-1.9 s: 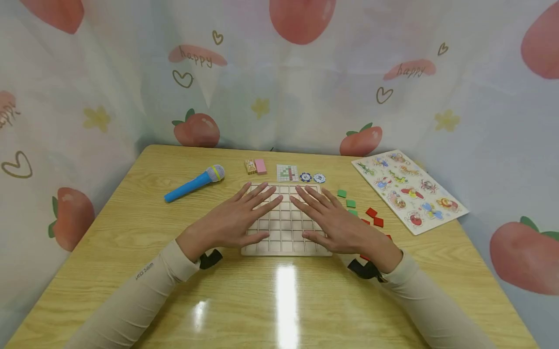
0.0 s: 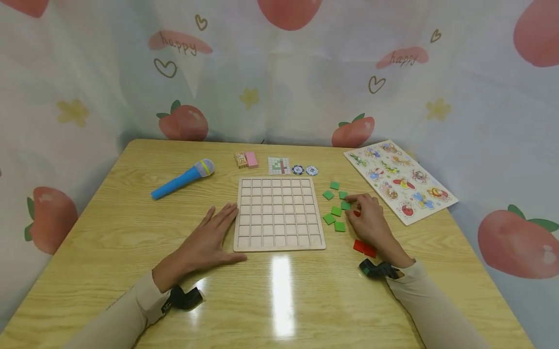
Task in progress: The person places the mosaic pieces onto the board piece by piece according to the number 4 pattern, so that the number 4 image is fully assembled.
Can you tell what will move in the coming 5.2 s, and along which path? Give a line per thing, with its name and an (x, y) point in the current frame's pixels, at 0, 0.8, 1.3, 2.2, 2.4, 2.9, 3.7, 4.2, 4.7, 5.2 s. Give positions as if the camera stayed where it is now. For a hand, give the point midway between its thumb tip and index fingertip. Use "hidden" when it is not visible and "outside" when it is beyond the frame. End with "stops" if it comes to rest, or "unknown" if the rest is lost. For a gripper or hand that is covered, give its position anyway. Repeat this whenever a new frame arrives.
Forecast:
dark green square tile: (345, 206) (345, 206) (342, 202) (295, 185) (291, 181) (286, 180) stops
right hand: (350, 206) (348, 207) (343, 202) (296, 186) (293, 181) (287, 180) (286, 182) (288, 179) (333, 192) (348, 204)

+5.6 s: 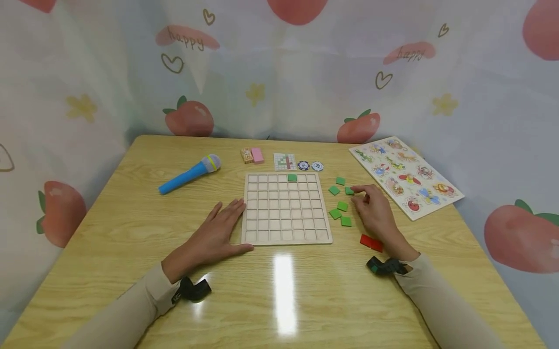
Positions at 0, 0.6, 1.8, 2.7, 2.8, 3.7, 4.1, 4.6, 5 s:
dark green square tile: (349, 191) (349, 190) (331, 187) (292, 181) (288, 181) (282, 185) stops
right hand: (355, 194) (353, 190) (333, 187) (294, 181) (290, 182) (283, 186) (283, 186) (285, 183) (324, 179)

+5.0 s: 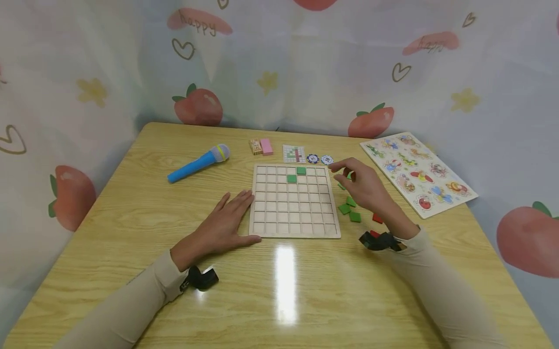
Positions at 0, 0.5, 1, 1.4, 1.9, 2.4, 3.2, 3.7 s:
light green square tile: (351, 202) (351, 202) (351, 202) (351, 202) (353, 201) (352, 201) (340, 193) (317, 184)
right hand: (335, 173) (368, 195) (362, 199) (361, 200) (359, 201) (357, 202) (342, 194) (320, 186)

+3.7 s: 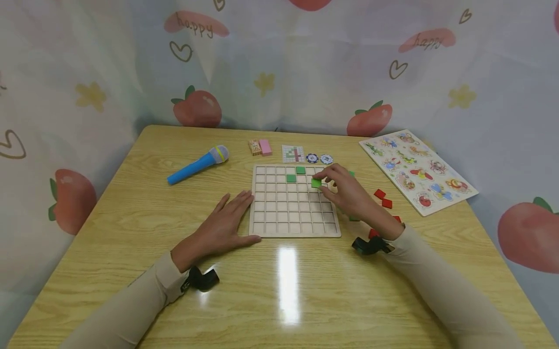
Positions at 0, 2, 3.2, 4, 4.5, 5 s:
light green square tile: (316, 183) (280, 185) stops
light green square tile: (354, 218) (354, 218) (354, 218) (356, 215) (356, 211) (346, 203)
right hand: (319, 184) (280, 185) (364, 213) (361, 217) (361, 213) (351, 205)

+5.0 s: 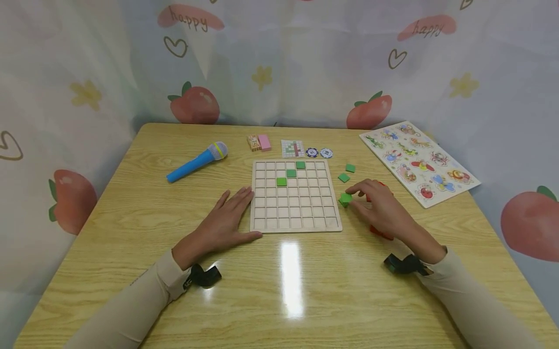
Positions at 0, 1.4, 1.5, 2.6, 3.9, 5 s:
light green square tile: (346, 198) (276, 191) (273, 191) stops
right hand: (352, 199) (279, 192) (276, 191) (286, 182) (347, 178) (348, 183)

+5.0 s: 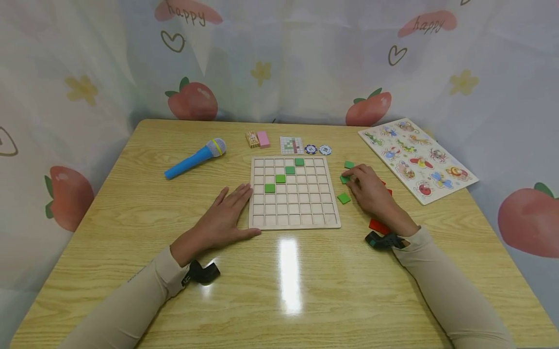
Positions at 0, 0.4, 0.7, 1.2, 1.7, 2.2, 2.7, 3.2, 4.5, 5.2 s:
dark green square tile: (345, 178) (345, 179) (343, 179) (309, 185) (279, 193) (269, 198) stops
right hand: (348, 180) (348, 180) (346, 180) (313, 187) (282, 195) (270, 202) (276, 199) (342, 185) (349, 201) (344, 197)

